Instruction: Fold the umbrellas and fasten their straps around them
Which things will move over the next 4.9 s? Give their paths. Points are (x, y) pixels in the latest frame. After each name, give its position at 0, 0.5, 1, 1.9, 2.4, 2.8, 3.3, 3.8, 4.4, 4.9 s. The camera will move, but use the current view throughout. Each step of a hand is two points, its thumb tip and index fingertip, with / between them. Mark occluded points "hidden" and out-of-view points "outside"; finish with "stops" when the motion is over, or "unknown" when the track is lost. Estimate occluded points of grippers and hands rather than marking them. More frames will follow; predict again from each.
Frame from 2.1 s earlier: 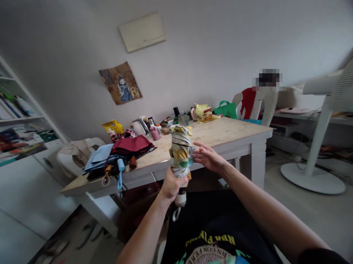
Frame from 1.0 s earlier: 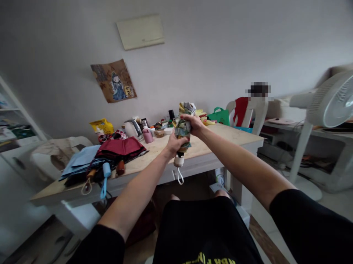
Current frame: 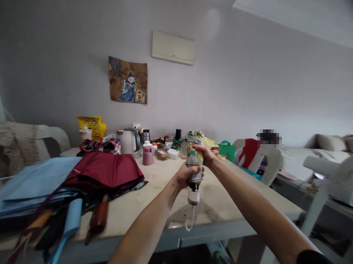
yellow floral folding umbrella: (195, 164) (169, 155) (170, 151) (189, 150) (198, 152) (197, 150) (200, 153) (200, 155) (205, 158) (228, 154)
left hand: (202, 171)/(201, 167) (179, 166)/(177, 164) (180, 166)/(178, 164) (181, 165)/(177, 165) (182, 167)/(181, 161) (186, 168)/(180, 163) (189, 172)/(188, 170) (191, 175)/(191, 171) (195, 173)/(192, 172) (194, 176)/(190, 174)
right hand: (193, 147)/(192, 146) (178, 145)/(178, 148) (177, 160)/(179, 158) (188, 164)/(188, 164) (186, 176)/(181, 173) (189, 161)/(187, 163) (191, 160)/(192, 166) (190, 165)/(189, 167) (191, 162)/(186, 164) (216, 150)/(218, 151)

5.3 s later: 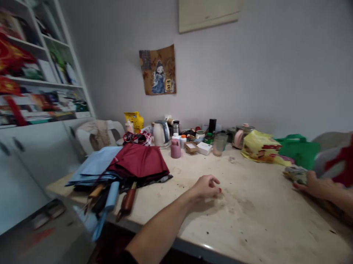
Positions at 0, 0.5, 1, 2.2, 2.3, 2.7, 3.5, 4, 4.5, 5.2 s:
yellow floral folding umbrella: (321, 188) (343, 208) stops
maroon folding umbrella: (140, 166) (140, 166) (137, 166) (238, 185) (239, 180) (238, 183) (237, 224) (266, 233) (233, 214) (212, 195)
left hand: (217, 192)/(216, 186) (165, 189)/(165, 174) (128, 189)/(123, 177) (229, 153)/(228, 141) unknown

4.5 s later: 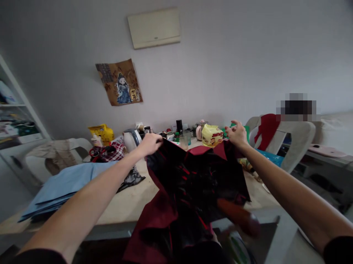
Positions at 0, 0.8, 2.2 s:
maroon folding umbrella: (190, 187) (172, 177) (178, 174)
right hand: (225, 128)/(229, 121) (170, 158)/(177, 131) (175, 135)/(166, 134)

